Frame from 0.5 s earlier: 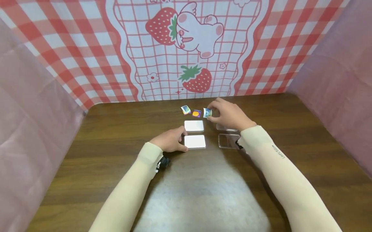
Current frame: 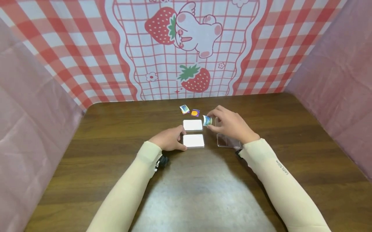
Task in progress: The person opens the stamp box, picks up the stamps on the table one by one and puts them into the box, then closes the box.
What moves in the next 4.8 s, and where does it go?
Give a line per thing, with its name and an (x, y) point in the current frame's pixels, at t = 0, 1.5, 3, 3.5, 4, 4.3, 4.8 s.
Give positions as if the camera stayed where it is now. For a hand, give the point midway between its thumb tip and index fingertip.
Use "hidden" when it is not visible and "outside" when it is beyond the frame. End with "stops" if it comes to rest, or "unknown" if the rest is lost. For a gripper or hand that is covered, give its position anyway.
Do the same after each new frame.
blue-green stamp with white border: (208, 121) (203, 135) (198, 141) stops
right hand: (211, 123) (208, 136) (204, 142) stops

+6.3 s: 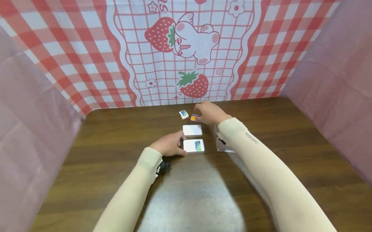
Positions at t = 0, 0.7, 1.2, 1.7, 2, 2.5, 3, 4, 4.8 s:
blue-green stamp with white border: (184, 114) (184, 115) (187, 117) (187, 117) (187, 116) (187, 115) (192, 116) (203, 128) (204, 131)
right hand: (199, 115) (191, 117) (190, 116) (191, 117) (191, 117) (192, 116) (195, 117) (205, 130) (207, 132)

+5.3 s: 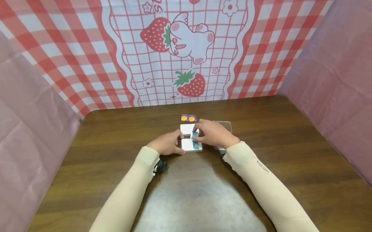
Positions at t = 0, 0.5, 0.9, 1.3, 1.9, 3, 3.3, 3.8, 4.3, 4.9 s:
blue-green stamp with white border: (195, 135) (188, 142) (187, 141) (187, 143) (186, 144) stops
left hand: (188, 145) (188, 145) (188, 145) (188, 145) (188, 145) (188, 145) (188, 146) (188, 150) (183, 130) (187, 129)
right hand: (197, 136) (191, 143) (190, 144) (190, 144) (191, 148) (202, 129) (204, 129) stops

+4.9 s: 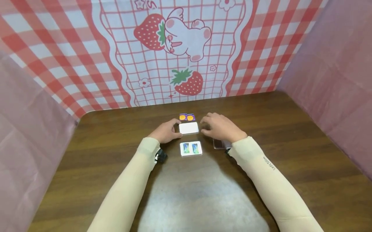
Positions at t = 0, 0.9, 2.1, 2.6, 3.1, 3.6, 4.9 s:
purple and orange stamp: (191, 117) (190, 118) (193, 118) (195, 116) (195, 121) (198, 120) (196, 131)
right hand: (204, 128) (196, 117) (197, 119) (200, 118) (199, 122) (202, 122) (200, 131)

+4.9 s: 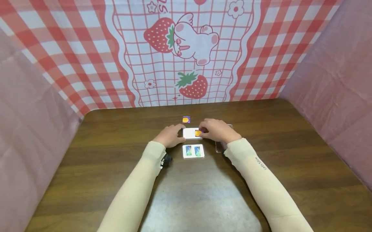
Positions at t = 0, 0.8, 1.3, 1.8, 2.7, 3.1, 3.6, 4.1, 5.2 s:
right hand: (203, 133) (200, 132) (204, 127) (208, 125) (208, 125) (206, 129) (196, 121) (191, 120) (194, 121)

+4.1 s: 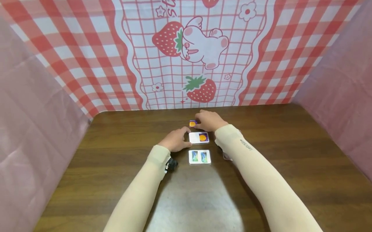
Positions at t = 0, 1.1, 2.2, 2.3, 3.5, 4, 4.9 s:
purple and orange stamp: (193, 124) (196, 125) (204, 127) (205, 128) (197, 135) (194, 136) (194, 138)
right hand: (198, 124) (202, 125) (209, 128) (209, 129) (202, 136) (200, 136) (199, 138)

